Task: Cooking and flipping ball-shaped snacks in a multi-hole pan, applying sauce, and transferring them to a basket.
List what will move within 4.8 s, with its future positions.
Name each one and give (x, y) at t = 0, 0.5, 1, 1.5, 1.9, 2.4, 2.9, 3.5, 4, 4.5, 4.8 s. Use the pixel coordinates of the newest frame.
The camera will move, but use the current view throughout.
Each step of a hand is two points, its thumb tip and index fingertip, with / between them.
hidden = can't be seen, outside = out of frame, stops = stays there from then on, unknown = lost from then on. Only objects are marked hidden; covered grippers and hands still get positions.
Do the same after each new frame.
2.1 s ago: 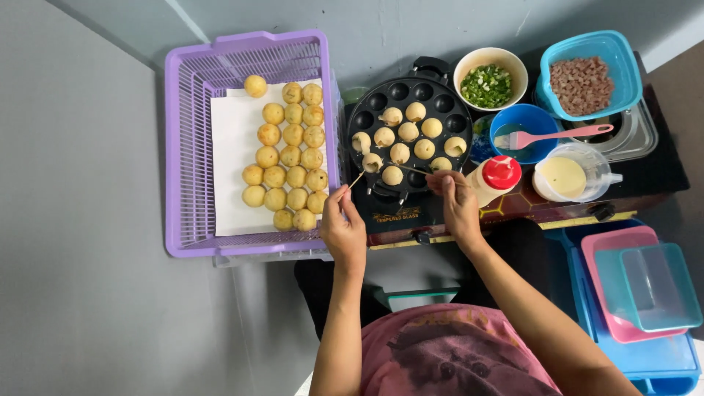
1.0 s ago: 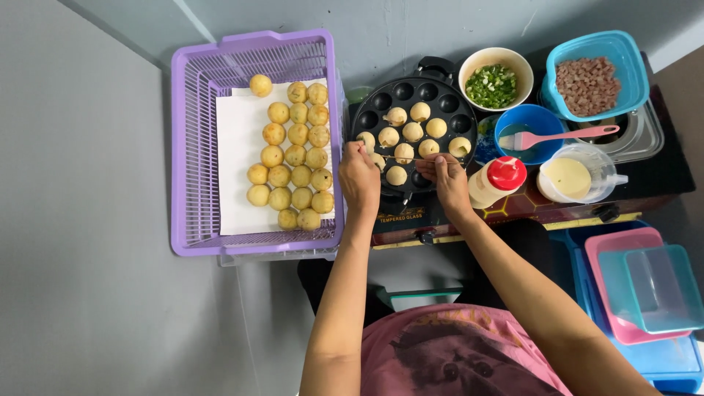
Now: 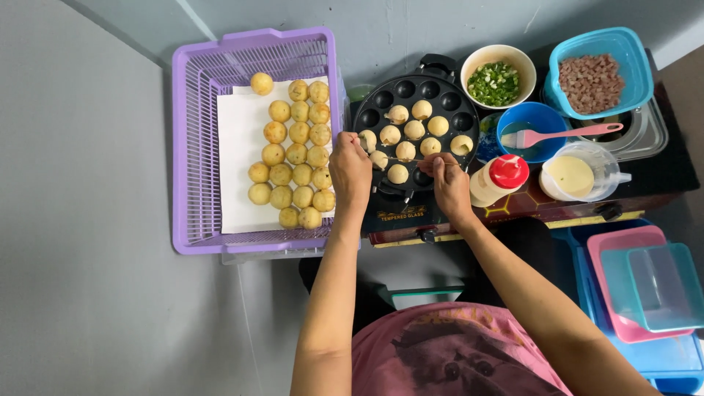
wooden skewer: (362, 143) (356, 132) hidden hidden hidden hidden hidden hidden (373, 124) hidden hidden
wooden skewer: (418, 163) (413, 139) (403, 135) (405, 141) (402, 135) (408, 132) (407, 130) (412, 135) stops
left hand: (354, 140)/(356, 139) (347, 125)/(348, 122) (347, 115)/(349, 114) (356, 110)/(358, 111) (357, 109)/(359, 111) (355, 110)/(356, 110) (357, 107)/(360, 109) (348, 110)/(350, 112) (368, 120)/(371, 120) stops
right hand: (438, 156)/(425, 159) (434, 130)/(418, 135) (425, 130)/(409, 134) (428, 135)/(410, 138) (416, 131)/(404, 136) (417, 126)/(410, 132) (424, 123)/(408, 128) (420, 128)/(409, 134) (416, 130)/(408, 137) (424, 129)/(415, 135) (414, 131)/(407, 138)

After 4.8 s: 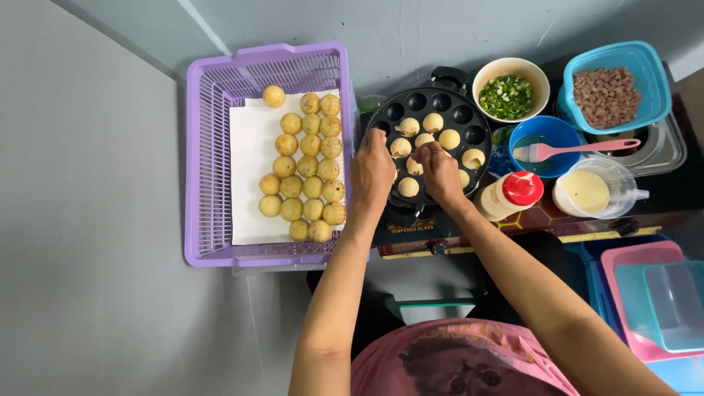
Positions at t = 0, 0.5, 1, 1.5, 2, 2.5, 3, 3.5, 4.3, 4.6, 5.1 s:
wooden skewer: hidden hidden (408, 195) (421, 213) (459, 252) (446, 246) (418, 240) (406, 242) (401, 244) stops
wooden skewer: (420, 151) (455, 149) (510, 195) (508, 208) (474, 250) (444, 237) (413, 239) (401, 241) (397, 242) stops
squeeze bottle with red cap: (510, 196) (510, 196) (510, 196) (510, 196) (510, 196) (510, 196) (514, 193) (526, 169) (521, 184) stops
left hand: (382, 138)/(384, 139) (377, 141)/(380, 141) (400, 193)/(402, 189) (404, 221)/(407, 216) (470, 252)/(476, 253) (444, 241)/(446, 245) (415, 240)/(417, 239) (400, 241)/(403, 240) stops
right hand: (425, 147)/(417, 154) (474, 146)/(460, 148) (529, 178)/(517, 189) (527, 219)/(514, 210) (471, 248)/(473, 247) (530, 214)/(570, 203) (493, 204)/(533, 175) (518, 197)/(545, 156) (511, 214)/(534, 170) (512, 208)/(533, 167) (518, 209)/(534, 169)

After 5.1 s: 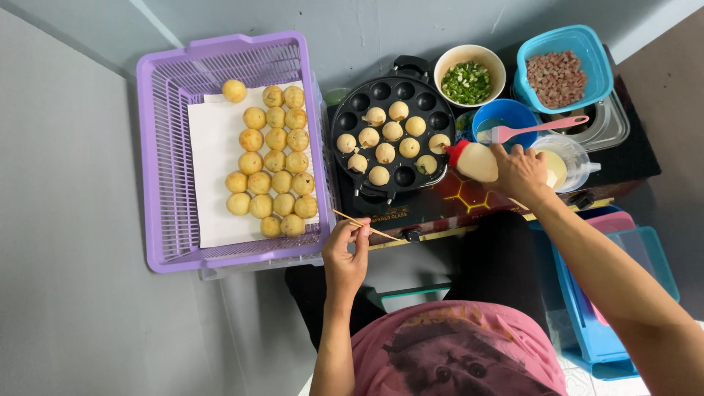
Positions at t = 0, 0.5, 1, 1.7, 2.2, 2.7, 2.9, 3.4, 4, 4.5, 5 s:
wooden skewer: (368, 227) (400, 219) (432, 195) (409, 125) (408, 128) (412, 126) (412, 126) (414, 126) (388, 121) (354, 174) (354, 176)
wooden skewer: (364, 224) (394, 205) (437, 185) (550, 78) (492, 117) (491, 120) (491, 120) (493, 115) (497, 98) (435, 160) (423, 163)
left hand: (367, 226)/(368, 225) (403, 211)/(402, 214) (432, 205)/(431, 204) (400, 114)/(400, 112) (398, 120)/(401, 117) (403, 118)/(405, 115) (402, 118)/(404, 115) (407, 118)/(409, 115) (379, 115)/(382, 113) (345, 169)/(347, 165) (349, 171)/(351, 169)
right hand: (482, 188)/(494, 149) (468, 186)/(500, 157) (459, 208)/(457, 216) (550, 69)/(527, 83) (516, 97)/(499, 109) (513, 105)/(497, 115) (513, 104)/(497, 114) (514, 97)/(497, 108) (522, 83)/(502, 95) (448, 151)/(437, 156) (435, 155)/(422, 160)

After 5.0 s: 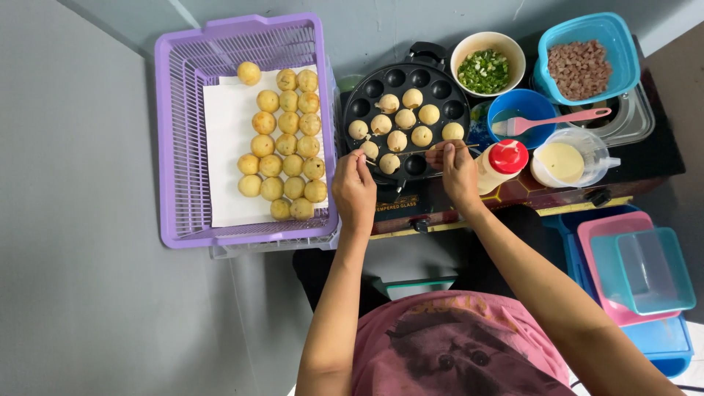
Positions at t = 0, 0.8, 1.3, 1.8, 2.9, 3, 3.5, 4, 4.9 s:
wooden skewer: (366, 161) (365, 162) (376, 174) (429, 189) (369, 168) (372, 170) (370, 174) (372, 166) (372, 167)
wooden skewer: (438, 151) (580, 160) (511, 211) (434, 196) (372, 162) (374, 165) stops
squeeze bottle with red cap: (497, 166) (497, 166) (497, 166) (497, 166) (482, 162) (470, 157) (451, 156) (453, 154) (451, 150)
left hand: (361, 155)/(364, 153) (351, 159)/(355, 155) (364, 167)/(367, 162) (433, 193)/(438, 191) (350, 155)/(356, 153) (357, 157)/(363, 156) (365, 165)/(369, 163) stops
right hand: (450, 143)/(437, 147) (589, 131)/(569, 141) (508, 189)/(530, 186) (434, 210)/(428, 210) (461, 183)/(494, 136) (459, 184)/(478, 133) (446, 181)/(443, 134) (452, 183)/(439, 136) (453, 151)/(425, 135)

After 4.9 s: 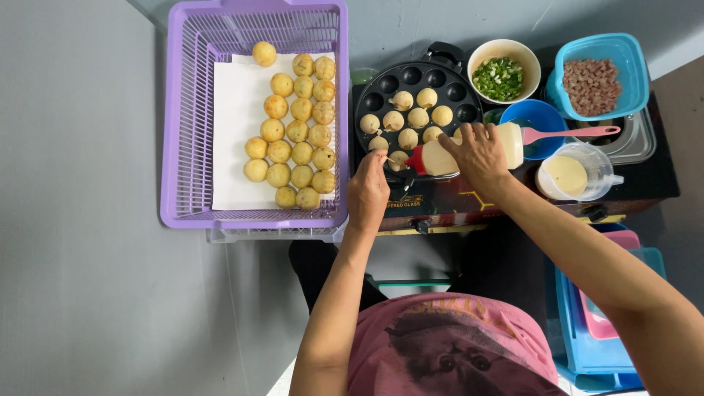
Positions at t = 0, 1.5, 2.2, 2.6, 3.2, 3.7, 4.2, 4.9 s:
wooden skewer: (389, 161) (387, 174) hidden hidden (380, 184) stops
wooden skewer: (393, 163) (393, 168) hidden hidden (437, 128) (434, 126) (437, 124) (451, 137)
squeeze bottle with red cap: (464, 152) (509, 159) (507, 170) stops
left hand: (382, 157)/(386, 152) (379, 162)/(382, 160) (415, 174)/(421, 174) (417, 168)/(426, 163) (371, 197)/(371, 193) (375, 191)/(375, 187) (371, 192)/(371, 188) (369, 191)/(370, 187)
right hand: (466, 153)/(440, 135) (484, 173)/(525, 138) (454, 189)/(463, 169) (419, 166)/(418, 165) (449, 116)/(439, 125) (447, 111)/(436, 122) (448, 110)/(436, 121) (465, 119)/(454, 129)

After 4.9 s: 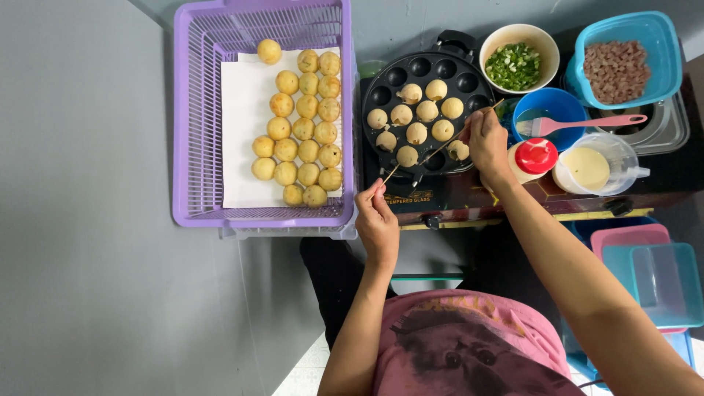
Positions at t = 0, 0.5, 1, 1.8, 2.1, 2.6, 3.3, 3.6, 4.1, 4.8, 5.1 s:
wooden skewer: (388, 177) (390, 178) (392, 179) (387, 170) (379, 139) (384, 132) (384, 131) (384, 131) (368, 121) (380, 111) (425, 142)
wooden skewer: (463, 132) (463, 132) (462, 132) (455, 119) (442, 120) (436, 124) (436, 123) (440, 119) (491, 89) (470, 101) (454, 177)
left hand: (377, 190)/(378, 186) (379, 192)/(379, 189) (380, 191)/(380, 189) (377, 183)/(377, 177) (372, 143)/(371, 140) (381, 138)/(380, 140) (382, 140)/(381, 140) (379, 139)/(378, 138) (362, 121)/(365, 116) (378, 108)/(380, 107) (435, 140)/(429, 148)
right hand: (478, 112)/(467, 123) (479, 111)/(466, 122) (480, 112)/(468, 123) (469, 103)/(459, 112) (463, 108)/(451, 114) (453, 113)/(439, 120) (451, 113)/(440, 118) (455, 111)/(443, 116) (524, 83)/(505, 85) (494, 83)/(477, 94) (441, 159)/(449, 167)

